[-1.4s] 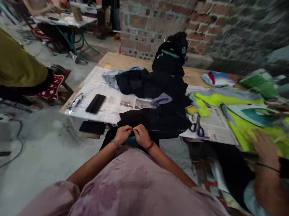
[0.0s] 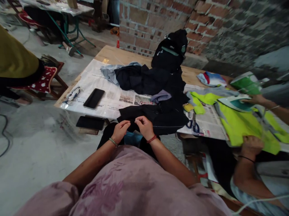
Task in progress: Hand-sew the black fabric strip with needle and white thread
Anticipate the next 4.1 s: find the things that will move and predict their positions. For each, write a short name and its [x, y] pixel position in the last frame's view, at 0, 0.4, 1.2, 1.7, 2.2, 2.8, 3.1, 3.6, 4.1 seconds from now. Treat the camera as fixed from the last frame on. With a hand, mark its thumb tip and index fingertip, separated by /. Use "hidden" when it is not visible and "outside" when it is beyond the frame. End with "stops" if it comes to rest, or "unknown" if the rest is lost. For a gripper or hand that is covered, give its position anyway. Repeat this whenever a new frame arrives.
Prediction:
black fabric piece with white stitches: [151, 119] [151, 122] [156, 124] [149, 125] [139, 122] [146, 118] [151, 117] [150, 117] [151, 115]
sewing needle with white thread: [135, 121] [132, 126] [142, 117] [148, 114] [139, 106] [152, 103] [165, 104] [164, 108] [176, 107]
left hand: [130, 124]/[131, 123] [131, 126]/[132, 128] [131, 125]/[130, 127] [133, 126]/[131, 121] [128, 125]/[129, 125] [130, 125]/[130, 124] [133, 125]/[133, 124] [129, 121]/[127, 121] [126, 107]/[124, 106]
right hand: [136, 120]/[135, 120] [133, 126]/[132, 127] [144, 115]/[144, 115] [152, 106]/[152, 107] [140, 98]/[141, 99] [155, 97]/[156, 100] [169, 99]/[169, 101] [168, 105]/[168, 106] [179, 104]/[179, 103]

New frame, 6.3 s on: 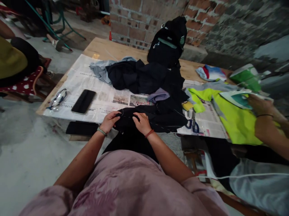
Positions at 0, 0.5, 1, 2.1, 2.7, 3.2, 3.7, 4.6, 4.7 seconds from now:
sewing needle with white thread: hidden hidden hidden [150, 114] [137, 125] [132, 126] [145, 125] [132, 128] [129, 126]
right hand: [133, 117]/[132, 115] [133, 117]/[132, 116] [120, 112]/[123, 107] [152, 116]/[155, 113] [139, 130]/[139, 123] [133, 130]/[135, 125] [147, 127]/[149, 122] [132, 128]/[133, 125] [127, 129]/[128, 125]

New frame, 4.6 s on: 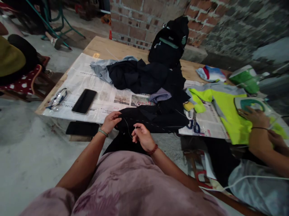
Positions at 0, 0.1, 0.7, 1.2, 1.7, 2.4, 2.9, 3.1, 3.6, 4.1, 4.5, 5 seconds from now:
sewing needle with white thread: [135, 128] [131, 127] [124, 119] [124, 119] [125, 120] [125, 118] [125, 118] [125, 118] [125, 117] [124, 116] [125, 115] [124, 113]
right hand: [135, 129]/[135, 126] [130, 129]/[131, 125] [126, 122]/[125, 124] [126, 122]/[125, 124] [126, 121]/[124, 122] [125, 120]/[124, 122] [126, 121]/[124, 122] [126, 121]/[124, 122] [126, 119]/[125, 119] [125, 121]/[125, 124] [126, 120]/[125, 122] [134, 111]/[132, 111]

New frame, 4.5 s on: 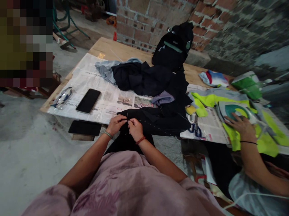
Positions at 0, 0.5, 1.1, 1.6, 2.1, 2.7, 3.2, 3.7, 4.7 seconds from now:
right hand: [128, 121]/[127, 123] [137, 112]/[135, 112] [129, 112]/[127, 113] [127, 114]/[127, 115] [129, 112]/[130, 114] stops

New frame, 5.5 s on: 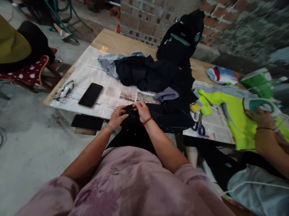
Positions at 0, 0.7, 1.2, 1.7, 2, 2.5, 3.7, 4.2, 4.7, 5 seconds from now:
black fabric piece with white stitches: [160, 118] [154, 117] [154, 117] [155, 117] [155, 117] [156, 117] [159, 117] stops
sewing needle with white thread: [134, 106] [155, 98] [158, 100] hidden hidden hidden hidden hidden hidden hidden
blue-handled scissors: [199, 125] [199, 125] [199, 125] [199, 125] [199, 125] [199, 125] [199, 125] [199, 123] [198, 137] [196, 150]
right hand: [135, 103]/[135, 105] [158, 94]/[157, 96] [164, 95]/[164, 96] [162, 115]/[160, 115] [165, 128]/[165, 126] [165, 126]/[165, 130] [201, 133]/[199, 130] [195, 126]/[200, 126] [194, 137]/[194, 137] [198, 150]/[191, 146]

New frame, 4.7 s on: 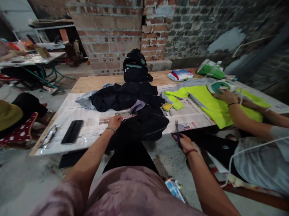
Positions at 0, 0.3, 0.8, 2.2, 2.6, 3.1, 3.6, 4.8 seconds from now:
sewing needle with white thread: hidden hidden hidden [91, 149] [91, 152] [96, 149] [104, 146] [123, 140]
blue-handled scissors: [177, 133] [175, 147] [148, 150] [96, 154] [96, 154] [138, 138] [181, 130] [168, 122]
left hand: [122, 119]/[123, 120] [126, 122]/[124, 123] [115, 117]/[115, 118] [90, 146]/[89, 147] [87, 149]/[87, 150] [93, 148]/[93, 149] [102, 144]/[102, 145] [124, 146]/[124, 147]
right hand: [174, 134]/[176, 135] [175, 146]/[172, 144] [150, 150]/[145, 148] [97, 153]/[94, 160] [97, 154]/[97, 161] [135, 143]/[139, 138] [178, 130]/[183, 131] [141, 139]/[140, 140]

